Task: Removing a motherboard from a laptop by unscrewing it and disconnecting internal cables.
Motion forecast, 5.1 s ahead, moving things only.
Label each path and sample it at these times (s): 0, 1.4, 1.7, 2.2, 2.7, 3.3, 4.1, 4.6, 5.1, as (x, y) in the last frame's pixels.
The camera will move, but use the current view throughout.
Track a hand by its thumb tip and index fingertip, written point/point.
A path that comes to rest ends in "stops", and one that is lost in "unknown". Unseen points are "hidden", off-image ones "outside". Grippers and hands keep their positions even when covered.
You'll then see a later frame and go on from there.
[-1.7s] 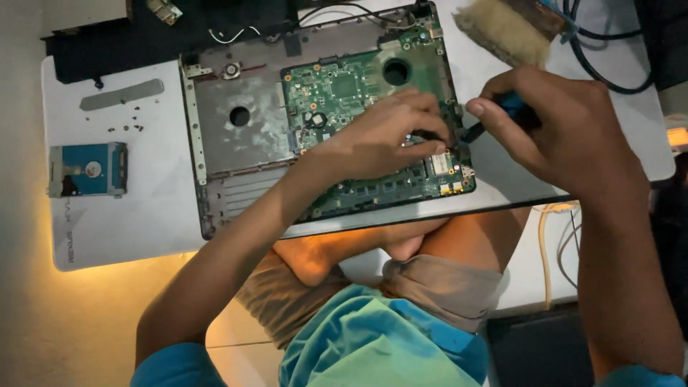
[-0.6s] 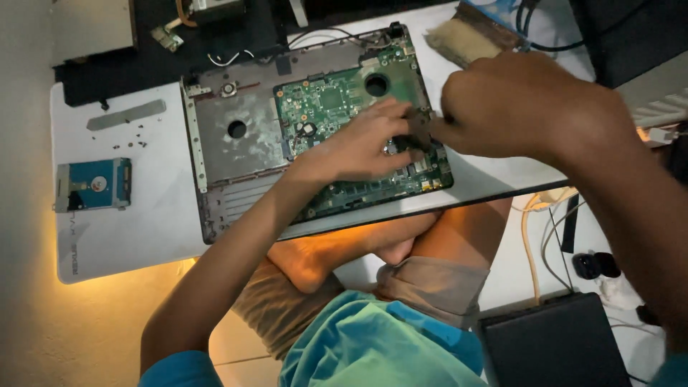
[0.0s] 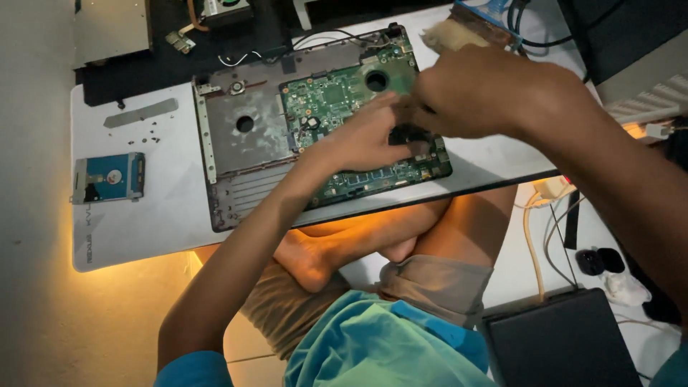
blue and black screwdriver: (426, 108) hidden (440, 97) hidden hidden (444, 96) (438, 102) (438, 108) (434, 106)
left hand: (420, 150)/(426, 124) (405, 134)/(419, 130) (406, 136)/(418, 125) (402, 136)/(419, 126) (407, 140)/(415, 126) (414, 150)/(420, 126) (421, 164)/(419, 126) stops
right hand: (417, 110)/(449, 106) (425, 97)/(441, 86) (423, 101)/(442, 83) (434, 112)/(435, 87) (427, 109)/(443, 77) (432, 110)/(444, 82) (429, 116)/(447, 84) (436, 118)/(438, 97) (436, 113)/(431, 91)

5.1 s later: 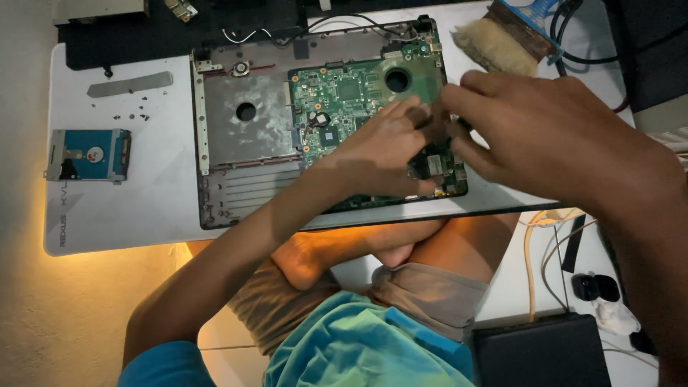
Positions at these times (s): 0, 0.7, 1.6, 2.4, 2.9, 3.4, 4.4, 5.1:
blue and black screwdriver: (462, 124) hidden (530, 105) (510, 135) (543, 113) (465, 167) (411, 141) (233, 44)
small wireless card with white label: (434, 164) (434, 164) (434, 164) (434, 164) (434, 164) (440, 168) (390, 145) (212, 47)
left hand: (432, 185)/(441, 136) (440, 177)/(427, 153) (439, 169)/(436, 147) (445, 145)/(444, 134) (426, 133)/(426, 122) (321, 115)/(321, 107) (158, 92)/(155, 90) (124, 137)/(130, 130)
right hand: (464, 132)/(461, 106) (457, 124)/(476, 101) (526, 109)/(531, 69) (509, 129)/(510, 111) (552, 91)/(546, 98) (457, 187)/(449, 154) (407, 166)/(402, 137) (219, 61)/(221, 32)

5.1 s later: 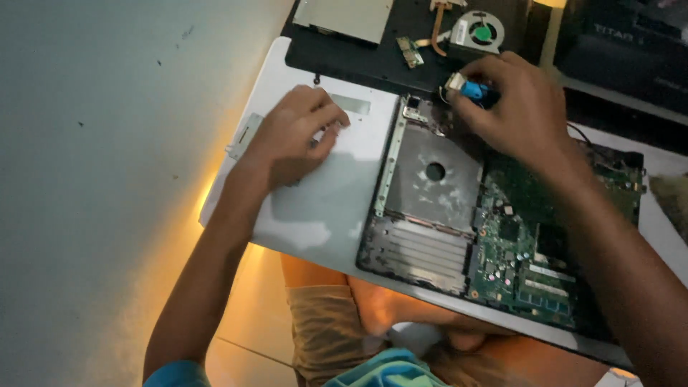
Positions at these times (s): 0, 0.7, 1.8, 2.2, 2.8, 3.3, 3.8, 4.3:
blue and black screwdriver: (480, 94) (503, 111) outside (624, 296) (638, 300) (621, 359) (595, 373) (579, 352)
small wireless card with white label: (456, 84) (437, 71) stops
left hand: (329, 129)/(337, 126) (347, 136)/(352, 134) (539, 282)/(586, 216) (505, 284)/(584, 212) (493, 284)/(583, 215) (489, 292)/(577, 214) (496, 303)/(575, 214) (496, 302)/(579, 218)
right hand: (457, 102)/(472, 74) (494, 119)/(485, 77) (650, 213)/(663, 194) (585, 307)/(596, 267) (606, 316)/(603, 266) (580, 307)/(579, 299) (585, 346)/(580, 315) (577, 340)/(571, 297)

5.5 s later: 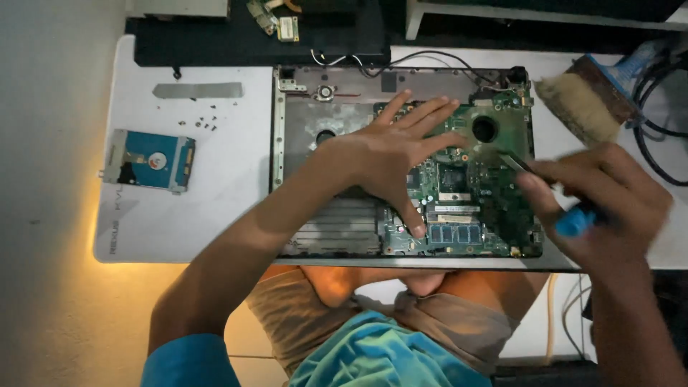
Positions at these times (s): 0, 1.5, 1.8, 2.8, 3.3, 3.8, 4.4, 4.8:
blue and black screwdriver: (582, 218) (505, 173) (520, 210) (510, 220) (509, 240) (492, 283) (394, 9) (350, 12)
green RAM stick: (515, 163) (323, 37) (323, 37) (323, 37) (323, 37) (323, 37) (323, 37) hidden
blue-green RAM stick: (455, 233) (455, 233) (455, 233) (455, 233) (450, 226) (449, 242) (337, 34) (318, 30)
left hand: (403, 239)/(462, 142) (410, 233)/(454, 137) (422, 220)/(453, 132) (407, 226)/(456, 133) (405, 228)/(459, 135) (404, 237)/(458, 141) (446, 208)/(442, 135) (450, 198)/(445, 132)
right hand: (524, 179)/(541, 167) (463, 169)/(469, 152) (484, 211)/(494, 183) (477, 220)/(491, 182) (483, 226)/(485, 204) (476, 267)/(474, 241) (372, 39)/(361, 24) (345, 25)/(340, 8)

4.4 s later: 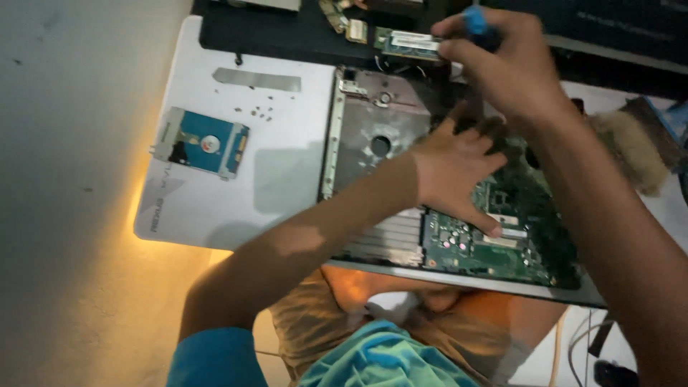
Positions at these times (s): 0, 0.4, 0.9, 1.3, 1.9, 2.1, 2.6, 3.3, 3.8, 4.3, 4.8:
blue and black screwdriver: (480, 28) (424, 22) (533, 95) (550, 115) (551, 110) (554, 111) (553, 115) (564, 114) (566, 110) (584, 103) (572, 102)
blue-green RAM stick: (414, 44) (385, 35) (403, 50) stops
left hand: (492, 236)/(495, 161) (496, 225)/(496, 158) (464, 160)/(474, 152) (439, 100)/(437, 94) (429, 79)/(434, 71) (448, 91)/(437, 87) (449, 163)/(470, 113) (452, 148)/(449, 129) (454, 115)/(447, 107) (460, 124)/(442, 122) (459, 121)/(440, 120)
right hand: (450, 55)/(440, 38) (415, 35)/(414, 17) (503, 93)/(510, 85) (529, 111)/(543, 108) (531, 105)/(541, 102) (533, 104)/(543, 104) (534, 110)/(543, 105) (546, 110)/(550, 102) (548, 105)/(553, 99) (567, 91)/(575, 91) (558, 92)/(569, 99)

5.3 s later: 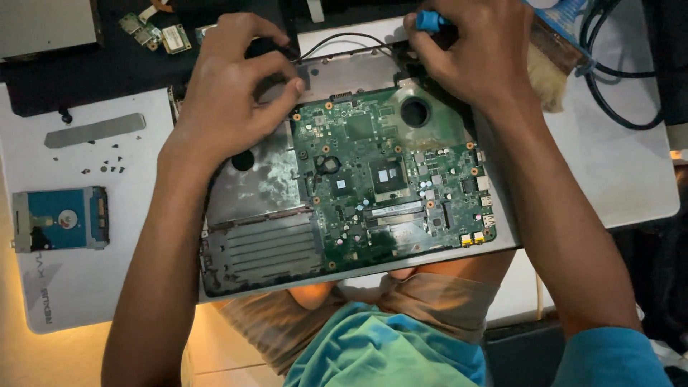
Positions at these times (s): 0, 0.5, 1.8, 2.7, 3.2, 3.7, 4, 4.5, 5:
blue and black screwdriver: (434, 25) (434, 24) (424, 36) (406, 64) (405, 59) (417, 37) (433, 23) outside (443, 4)
left hand: (295, 83)/(285, 85) (291, 86)/(291, 83) (279, 90)/(278, 87) (191, 51)/(213, 76) (245, 64)/(235, 77) (254, 64)/(246, 81) (255, 65)/(247, 80) (255, 67)/(246, 81) (253, 68)/(241, 87)
right hand: (414, 18)/(425, 14) (403, 19)/(416, 13) (403, 33)/(410, 20) (399, 61)/(399, 46) (394, 55)/(401, 46) (400, 38)/(406, 26) (412, 18)/(420, 11) outside (421, 6)/outside

